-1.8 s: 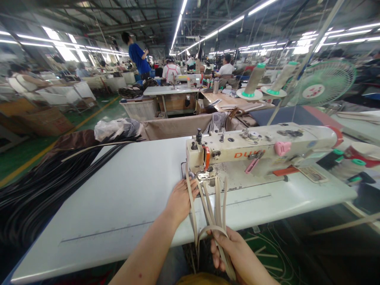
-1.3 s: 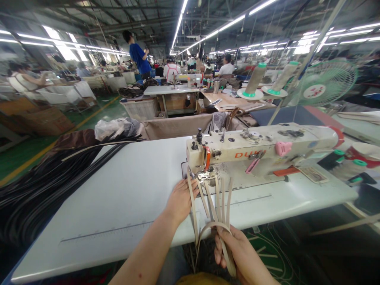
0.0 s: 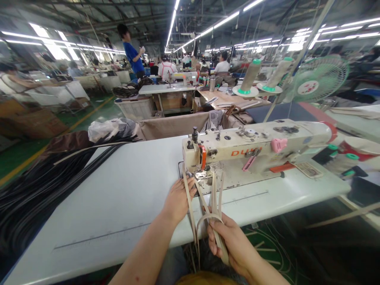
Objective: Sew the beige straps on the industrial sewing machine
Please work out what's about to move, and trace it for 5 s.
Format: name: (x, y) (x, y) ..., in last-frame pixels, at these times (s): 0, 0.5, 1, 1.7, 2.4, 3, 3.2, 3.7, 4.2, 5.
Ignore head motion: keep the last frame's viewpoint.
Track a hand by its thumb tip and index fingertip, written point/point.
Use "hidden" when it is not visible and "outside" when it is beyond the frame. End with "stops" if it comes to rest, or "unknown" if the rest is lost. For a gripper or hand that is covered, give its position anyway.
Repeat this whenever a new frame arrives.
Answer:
bunch of beige straps: (213, 215) (211, 211) (211, 217) (212, 222) stops
right hand: (207, 215)/(205, 214) (205, 209)/(203, 208) (208, 219)/(208, 228) (210, 226)/(207, 230) (210, 227)/(207, 231) (210, 228)/(207, 232) (210, 228)/(206, 232) stops

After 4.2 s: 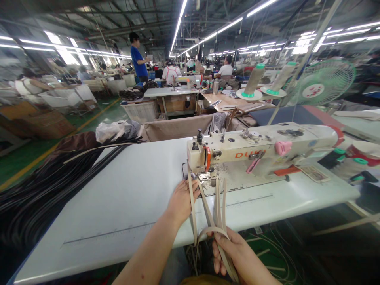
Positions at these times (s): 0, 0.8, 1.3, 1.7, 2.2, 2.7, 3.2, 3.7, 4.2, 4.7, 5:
right hand: (213, 229)/(208, 233) (213, 230)/(207, 233) (213, 230)/(207, 235) (213, 230)/(208, 235) (213, 230)/(207, 234) (212, 230)/(208, 234) (212, 230)/(207, 235) (212, 230)/(207, 236) (213, 231)/(206, 235) (223, 223)/(210, 231) (222, 225)/(215, 227)

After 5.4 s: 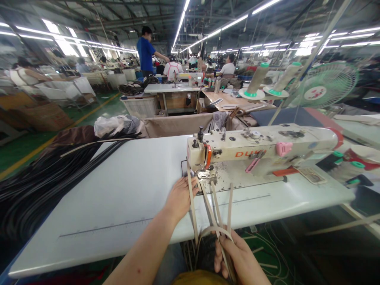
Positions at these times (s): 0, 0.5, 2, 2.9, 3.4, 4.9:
right hand: (217, 232)/(213, 233) (212, 225)/(209, 219) (212, 225)/(209, 236) stops

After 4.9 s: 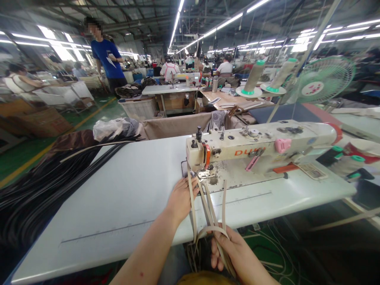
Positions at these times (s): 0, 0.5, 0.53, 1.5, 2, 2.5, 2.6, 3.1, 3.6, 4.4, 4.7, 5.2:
right hand: (213, 227)/(211, 237) (213, 229)/(210, 235) (213, 228)/(210, 235) (214, 229)/(207, 233) (213, 228)/(208, 234) (212, 229)/(207, 234) (212, 229)/(208, 234) (212, 228)/(206, 233) (213, 229)/(206, 232) (212, 228)/(210, 237) (214, 225)/(207, 226) (212, 217)/(208, 211)

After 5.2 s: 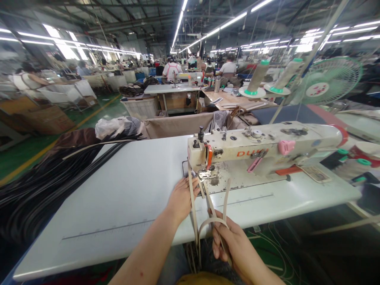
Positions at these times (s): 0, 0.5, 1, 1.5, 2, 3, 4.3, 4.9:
bunch of beige straps: (213, 219) (212, 216) (210, 213) (209, 209) (211, 219) (212, 224) stops
right hand: (213, 218)/(208, 212) (209, 216)/(205, 210) (206, 210)/(203, 206) (206, 205)/(202, 204) (211, 218)/(210, 228) (213, 226)/(209, 232) stops

